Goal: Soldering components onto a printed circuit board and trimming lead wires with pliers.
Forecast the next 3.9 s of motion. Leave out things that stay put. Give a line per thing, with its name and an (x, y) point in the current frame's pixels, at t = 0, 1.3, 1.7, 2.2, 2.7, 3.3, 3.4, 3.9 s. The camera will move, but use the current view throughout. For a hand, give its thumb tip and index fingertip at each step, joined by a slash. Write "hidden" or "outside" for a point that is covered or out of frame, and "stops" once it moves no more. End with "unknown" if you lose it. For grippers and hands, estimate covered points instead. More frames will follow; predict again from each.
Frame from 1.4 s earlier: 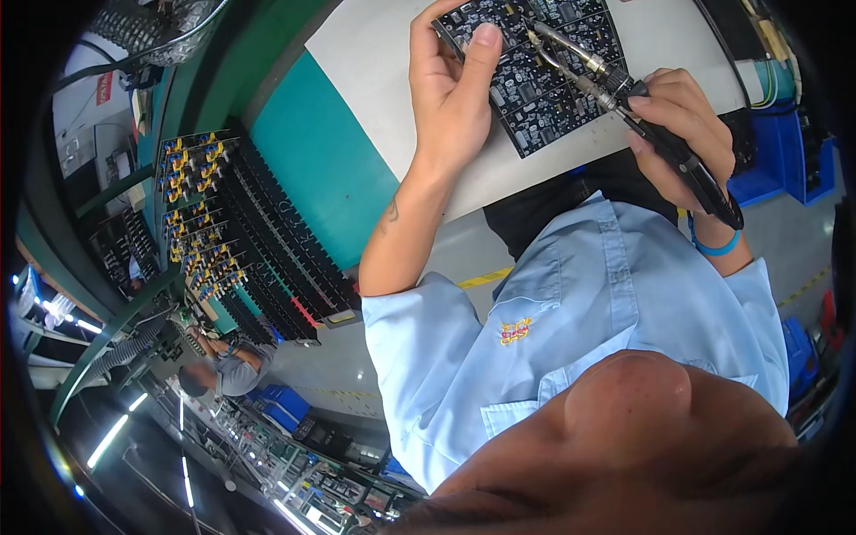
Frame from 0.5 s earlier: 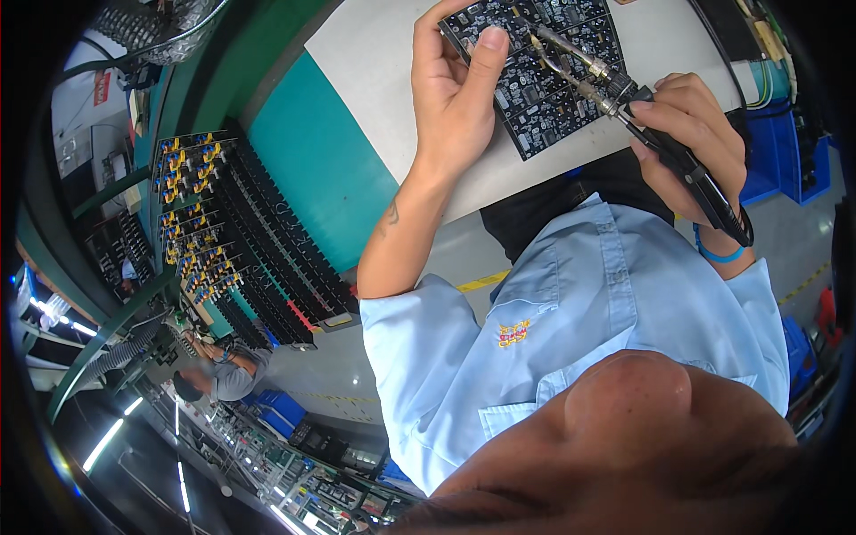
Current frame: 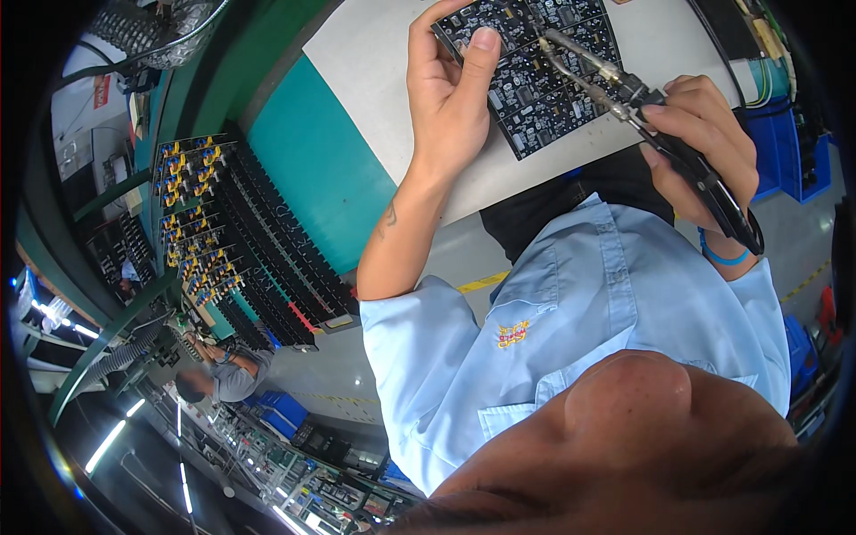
black circuit board panel: (535, 67) (504, 110) (508, 111) (514, 110) (490, 126) (459, 149) (455, 153) (451, 151)
black-handled soldering iron: (662, 131) (603, 142) (602, 144) (617, 142) (681, 81) (585, 161) (582, 159) (578, 157)
left hand: (487, 32)/(466, 0) (441, 35)/(464, 30) (443, 35)/(467, 29) (451, 34)/(473, 28) (461, 53)/(477, 51) unknown
right hand: (654, 144)/(643, 107) (605, 153)/(587, 133) (602, 156)/(585, 137) (616, 152)/(599, 129) (663, 91)/(671, 54) (586, 173)/(567, 160) (583, 172)/(562, 158) (581, 170)/(556, 157)

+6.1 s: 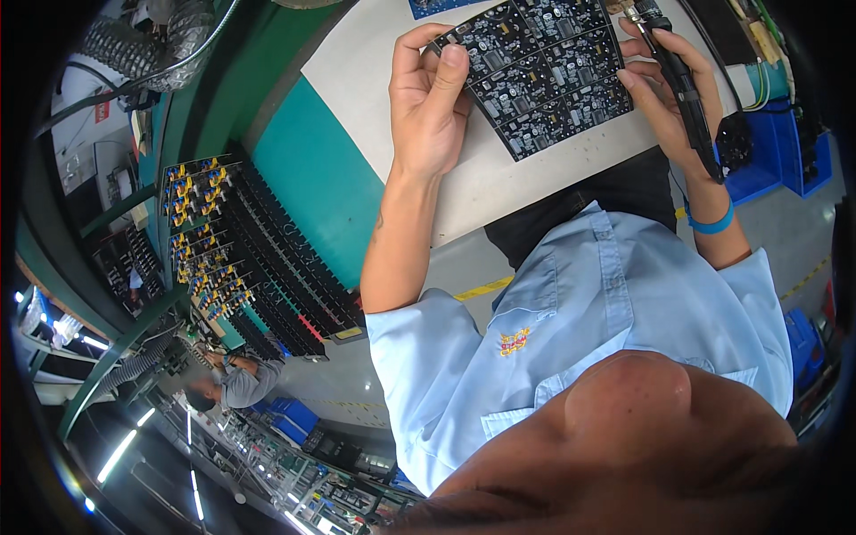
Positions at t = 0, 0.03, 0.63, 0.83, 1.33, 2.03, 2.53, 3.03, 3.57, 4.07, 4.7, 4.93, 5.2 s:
black circuit board panel: (538, 67) (538, 66) (544, 77) (550, 71) (554, 58) (537, 68) (538, 70) (555, 57) (580, 47) (584, 49) (609, 45) (617, 42) (632, 30)
black-handled soldering iron: (671, 64) (672, 63) (677, 67) (683, 66) (688, 58) hidden hidden (690, 62) hidden hidden (730, 64) (735, 64) (742, 58)
left hand: (447, 53)/(446, 30) (448, 53)/(447, 29) (445, 53)/(444, 35) (440, 45)/(453, 28) (453, 35)/(457, 20) (413, 45)/(453, 30) (407, 44)/(453, 28) (421, 35)/(458, 25) (437, 17)/(473, 9) (445, 17)/(480, 12) (456, 6)/(489, 3) (463, 2)/outside outside
right hand: (628, 80)/(651, 31) (628, 79)/(651, 30) (633, 81)/(659, 32) (638, 79)/(667, 31) (645, 74)/(674, 28) unknown

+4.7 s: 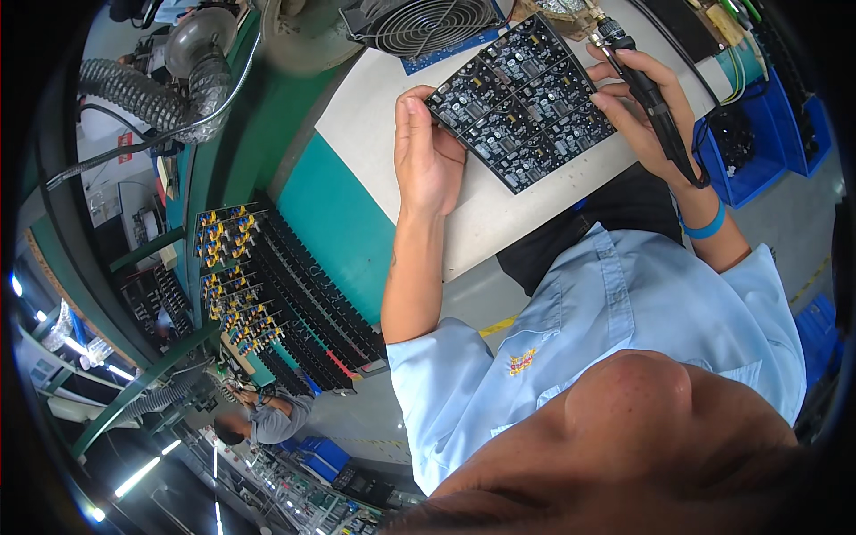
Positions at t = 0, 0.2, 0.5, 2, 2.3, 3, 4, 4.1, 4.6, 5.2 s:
black circuit board panel: (523, 103) (528, 99) (540, 85) (643, 25) (654, 35) (672, 80) (657, 256) (669, 288) (665, 306) (617, 396)
black-handled soldering iron: (637, 80) (642, 78) (651, 68) (720, 22) (732, 32) (758, 74) (760, 183) (771, 198) (742, 205) (695, 314)
left hand: (410, 99)/(435, 90) (413, 96)/(439, 87) (421, 83)/(446, 72) (487, 5)/(512, 1) (487, 12)/(513, 7) (486, 44)/(520, 32) (574, 329)/(580, 307) (590, 370)/(605, 361) (627, 376)/(645, 339) (590, 437)/(645, 432)
right hand: (601, 101)/(614, 51) (605, 99)/(618, 50) (617, 92)/(628, 40) (707, 54)/(717, 5) (718, 62)/(730, 14) (735, 102)/(754, 50) (710, 199)/(765, 163) (720, 214)/(776, 187) (693, 225)/(745, 183) (645, 318)/(691, 293)

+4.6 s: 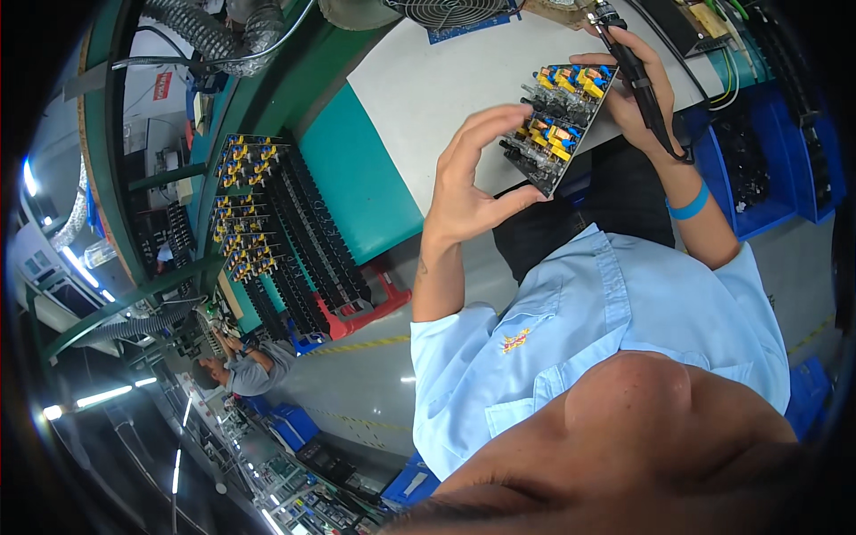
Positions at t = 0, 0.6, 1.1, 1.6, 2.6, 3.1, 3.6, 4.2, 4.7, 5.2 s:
black circuit board panel: (562, 123) (558, 179) (364, 270) (252, 357) (256, 336) (258, 336) (257, 335) (259, 337) (253, 334) (259, 329)
black-handled soldering iron: (626, 56) (579, 110) (561, 169) (552, 169) (525, 229) (486, 229) (490, 211) (557, 201) (552, 188) (547, 196)
left hand: (542, 200)/(529, 119) (512, 276)/(518, 151) (408, 343)/(276, 273) (253, 345)/(226, 364) (251, 323)/(236, 338) (255, 329)/(239, 344) (255, 328)/(239, 344) (263, 324)/(244, 342) (261, 322)/(241, 337) (236, 334)/(260, 336)
right hand: (594, 85)/(608, 28) (547, 134)/(557, 78) (522, 186)/(534, 141) (523, 188)/(535, 150) (493, 235)/(508, 203) (454, 228)/(460, 196) (462, 215)/(469, 181) (522, 209)/(535, 172) (519, 203)/(534, 165) (510, 206)/(524, 169)

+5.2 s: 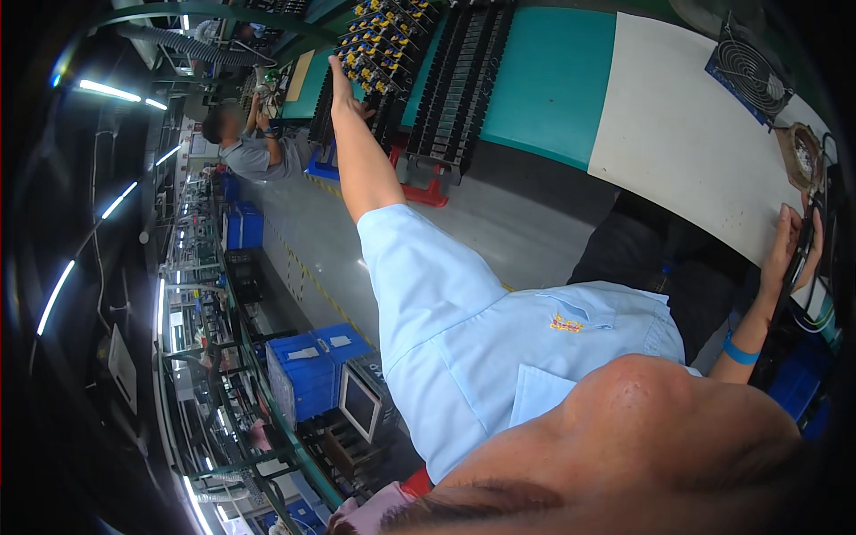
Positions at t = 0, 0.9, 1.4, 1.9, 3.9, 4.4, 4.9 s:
black circuit board panel: (364, 72) (328, 75) (347, 74) (348, 72) (357, 73) stops
black-handled soldering iron: (808, 230) (802, 232) (779, 204) (764, 192) hidden hidden hidden
left hand: (331, 56)/(342, 86) (321, 63)/(315, 70) (371, 81)/(315, 76) (369, 81)/(318, 76) unknown
right hand: (784, 210)/(808, 205) (779, 212)/(800, 204) (750, 180)/(769, 171) (740, 170)/(759, 160) unknown

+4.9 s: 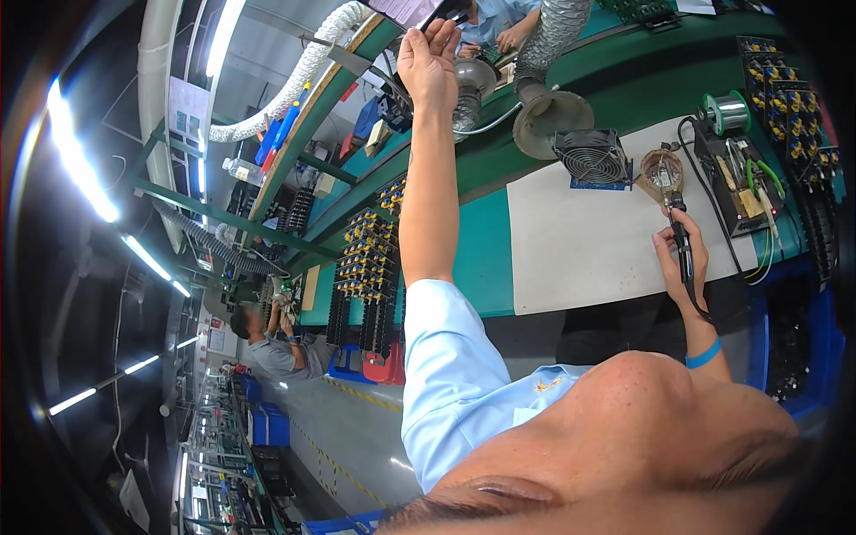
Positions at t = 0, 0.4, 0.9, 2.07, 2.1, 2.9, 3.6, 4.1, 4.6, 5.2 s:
black-handled soldering iron: (678, 229) (680, 236) (658, 228) (613, 213) (613, 215) (634, 196) (569, 236) (590, 218) (615, 213) (616, 200)
black circuit board panel: hidden hidden hidden (404, 196) (404, 196) (571, 198) (526, 234) (546, 222) (564, 213) (572, 201)
left hand: (405, 33)/(421, 30) (414, 38)/(429, 36) (396, 19)/(412, 17) (424, 191)/(386, 203) (426, 189)/(387, 202) (534, 192)/(576, 180) (494, 210)/(544, 222) (525, 195)/(553, 207) (541, 182)/(568, 193) (549, 174)/(575, 181)
right hand: (659, 241)/(672, 209) (661, 247)/(673, 216) (641, 239)/(652, 210) (598, 224)/(606, 200) (598, 224)/(606, 200) (621, 204)/(626, 183) (553, 235)/(565, 218) (577, 226)/(589, 206) (600, 221)/(611, 200) (605, 209)/(613, 191)

